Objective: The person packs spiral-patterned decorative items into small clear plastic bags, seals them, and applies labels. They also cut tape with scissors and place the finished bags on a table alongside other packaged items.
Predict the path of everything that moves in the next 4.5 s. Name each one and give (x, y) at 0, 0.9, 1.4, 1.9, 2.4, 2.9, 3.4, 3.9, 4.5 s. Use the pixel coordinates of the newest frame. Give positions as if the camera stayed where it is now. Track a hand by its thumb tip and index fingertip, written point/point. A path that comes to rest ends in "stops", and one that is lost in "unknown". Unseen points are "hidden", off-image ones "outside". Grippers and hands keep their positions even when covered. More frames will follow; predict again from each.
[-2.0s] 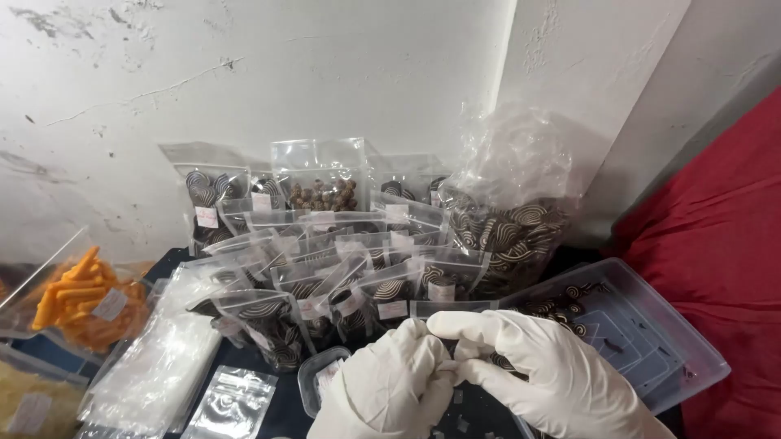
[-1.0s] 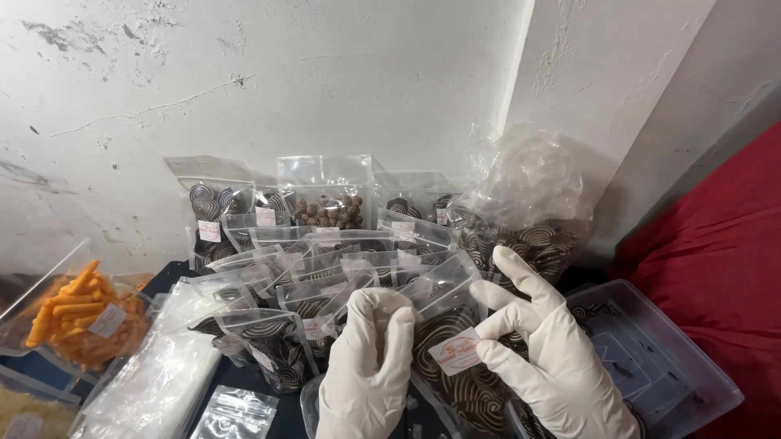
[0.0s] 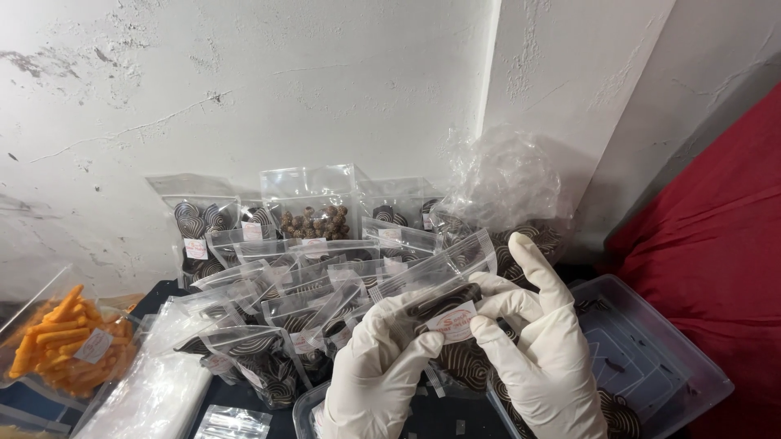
small labeled clear bag of spiral pieces: (447, 320) (432, 334) (433, 345) (437, 335) (410, 356) (405, 352) (419, 360) (421, 348) (421, 348)
left hand: (442, 333)/(434, 291) (420, 339)/(408, 298) (421, 330)/(423, 299) (416, 331)/(408, 300) (378, 335)/(375, 312) (366, 319)/(367, 300) (381, 338)/(393, 342) (388, 302)/(381, 266) (392, 345)/(386, 266)
right hand: (477, 320)/(518, 243) (461, 338)/(500, 235) (464, 305)/(447, 301) (475, 310)/(467, 292) (461, 336)/(454, 273) (463, 337)/(457, 294) (459, 335)/(446, 328) (459, 325)/(447, 288) outside/(392, 415)

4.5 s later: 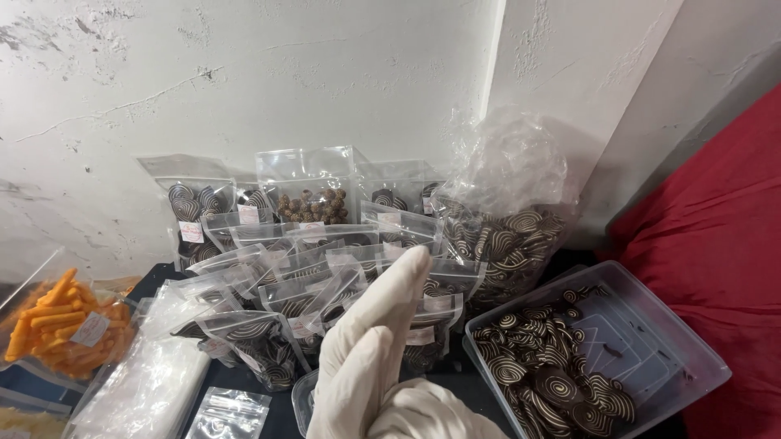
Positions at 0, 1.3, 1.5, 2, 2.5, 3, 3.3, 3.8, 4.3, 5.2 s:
small labeled clear bag of spiral pieces: (256, 349) (256, 349) (256, 349) (258, 357) (260, 356) (319, 384) (435, 357) (423, 336) (422, 338) (423, 344)
left hand: (393, 339)/(387, 256) (542, 424)/(545, 410) (329, 305)/(308, 275) (235, 328)/(221, 325) (239, 322)/(193, 326) (294, 364)/(301, 372) (337, 321)/(317, 258) (439, 329)/(428, 281) (436, 325)/(427, 287) (436, 321)/(427, 290)
right hand: (402, 435)/(391, 407) (581, 355)/(535, 268) (549, 358)/(534, 288) (536, 338)/(505, 309) (497, 350)/(475, 328) (423, 381)/(420, 312) (482, 311)/(462, 305) (512, 298)/(505, 275) (463, 318)/(464, 330) (463, 326)/(458, 318)

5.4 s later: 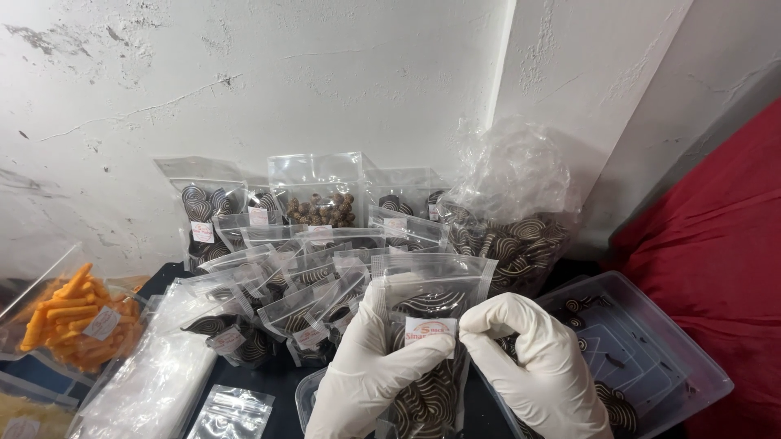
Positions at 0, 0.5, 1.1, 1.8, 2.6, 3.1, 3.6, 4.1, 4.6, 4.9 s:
small labeled clear bag of spiral pieces: (428, 348) (427, 346) (440, 357) (430, 354) (436, 359) (434, 358) (433, 357) (431, 361) stops
left hand: (450, 339)/(436, 287) (439, 347)/(420, 288) (456, 354)/(443, 297) (446, 343)/(440, 292) (452, 352)/(444, 301) (454, 350)/(445, 301) (450, 347)/(448, 305) (452, 348)/(453, 308) (455, 346)/(457, 319) (447, 337)/(453, 312)
right hand: (471, 330)/(466, 338) (462, 351)/(450, 334) (479, 332)/(469, 335) (475, 319)/(463, 325) (461, 340)/(452, 338) (465, 325)/(460, 322) (463, 322)/(460, 315) (464, 320)/(461, 312) (461, 315)/(459, 307) (462, 319)/(457, 314)

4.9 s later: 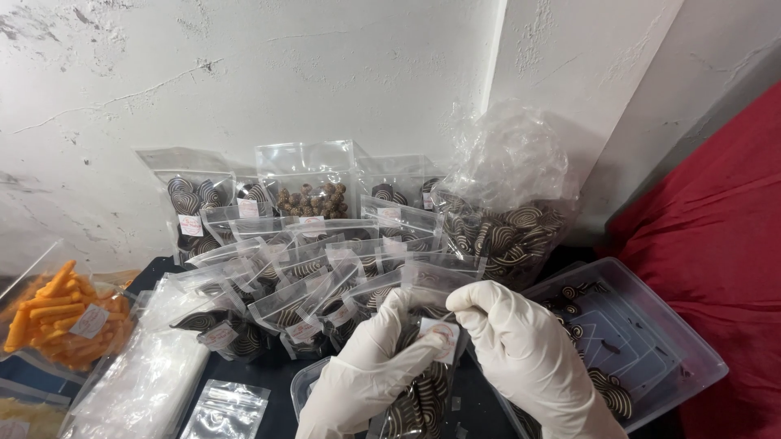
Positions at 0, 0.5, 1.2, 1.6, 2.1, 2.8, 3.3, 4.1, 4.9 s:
small labeled clear bag of spiral pieces: (423, 359) (413, 342) (430, 340) (421, 346) (394, 360) (407, 360) stops
roll of clear tape: hidden hidden hidden hidden hidden hidden outside outside (366, 438)
dark-handled scissors: hidden hidden hidden hidden hidden outside outside outside (399, 436)
left hand: (445, 332)/(451, 306) (422, 325)/(420, 290) (430, 325)/(429, 290) (412, 323)/(424, 292) (349, 335)/(360, 342) (302, 364)/(293, 330) outside outside outside/(381, 436)
right hand: (460, 313)/(455, 308) (454, 326)/(445, 328) (435, 327)/(461, 256) (456, 322)/(452, 286) (423, 350)/(413, 331) (460, 384)/(458, 361) outside outside/(393, 434) outside/(407, 424)

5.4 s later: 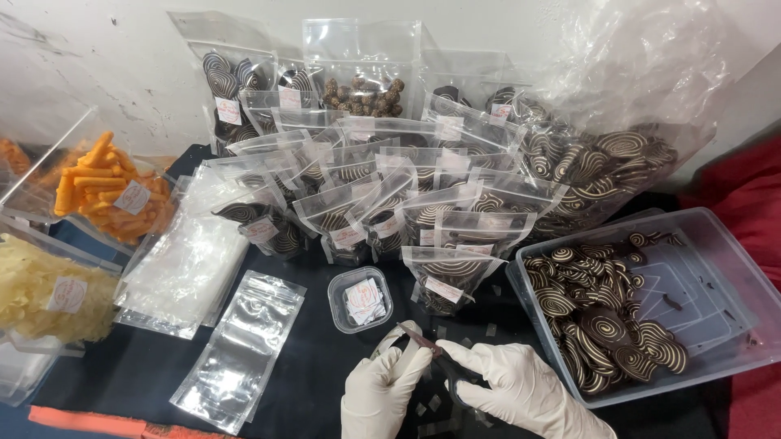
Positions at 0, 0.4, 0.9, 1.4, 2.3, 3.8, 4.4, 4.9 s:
roll of clear tape: (397, 350) (399, 348) (401, 350) (416, 359) (418, 358) (385, 355) (395, 353) (394, 358)
dark-handled scissors: (439, 354) (441, 349) (455, 345) (464, 356) (470, 350) (457, 367) stops
left hand: (430, 348)/(399, 389) (431, 355)/(401, 388) (435, 366)/(417, 371) (450, 382)/(441, 374) (437, 381)/(438, 369) (373, 358)/(385, 332) (396, 355)/(393, 327) (400, 357)/(406, 335)
right hand: (464, 382)/(438, 342) (465, 380)/(440, 337) (454, 375)/(452, 340) (455, 364)/(454, 334) (461, 364)/(458, 335) (457, 404)/(450, 354) (458, 398)/(447, 360) (458, 397)/(448, 361)

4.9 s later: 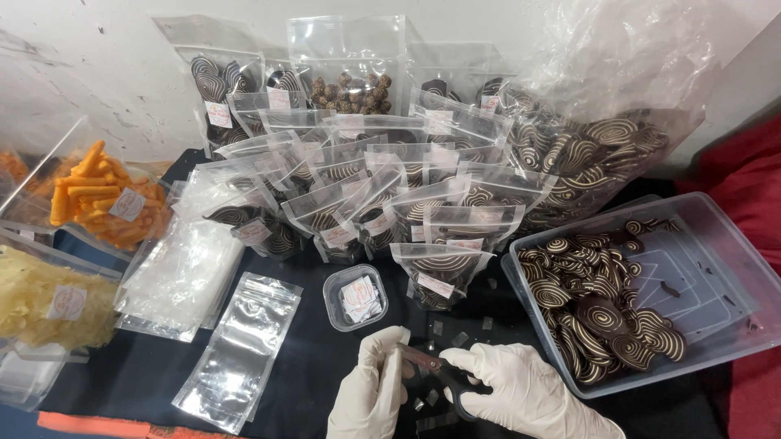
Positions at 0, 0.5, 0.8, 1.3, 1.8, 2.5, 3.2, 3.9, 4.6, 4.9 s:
small labeled clear bag of spiral pieces: (438, 276) (438, 276) (438, 276) (438, 276) (438, 276) (438, 276) (438, 276) (420, 307) (437, 330) (439, 331)
roll of clear tape: (390, 355) (389, 353) (335, 361) (313, 370) (311, 377) stops
dark-handled scissors: (443, 368) (446, 370) (435, 357) (396, 384) (368, 371) stops
left hand: (396, 354)/(402, 332) (399, 364)/(401, 346) (363, 386)/(351, 355) (339, 387)/(324, 392) (354, 359)/(362, 354) (423, 349)/(433, 345) (390, 317)/(367, 284) (422, 320)/(380, 291) (453, 330)/(417, 292) (456, 333)/(420, 294)
right hand: (455, 392)/(444, 356) (452, 394)/(443, 364) (460, 382)/(444, 349) (425, 404)/(419, 371) (387, 388)/(386, 388) (439, 352)/(433, 342) (469, 339)/(465, 347) (475, 337)/(467, 340) (476, 325)/(466, 325) (474, 322)/(465, 323)

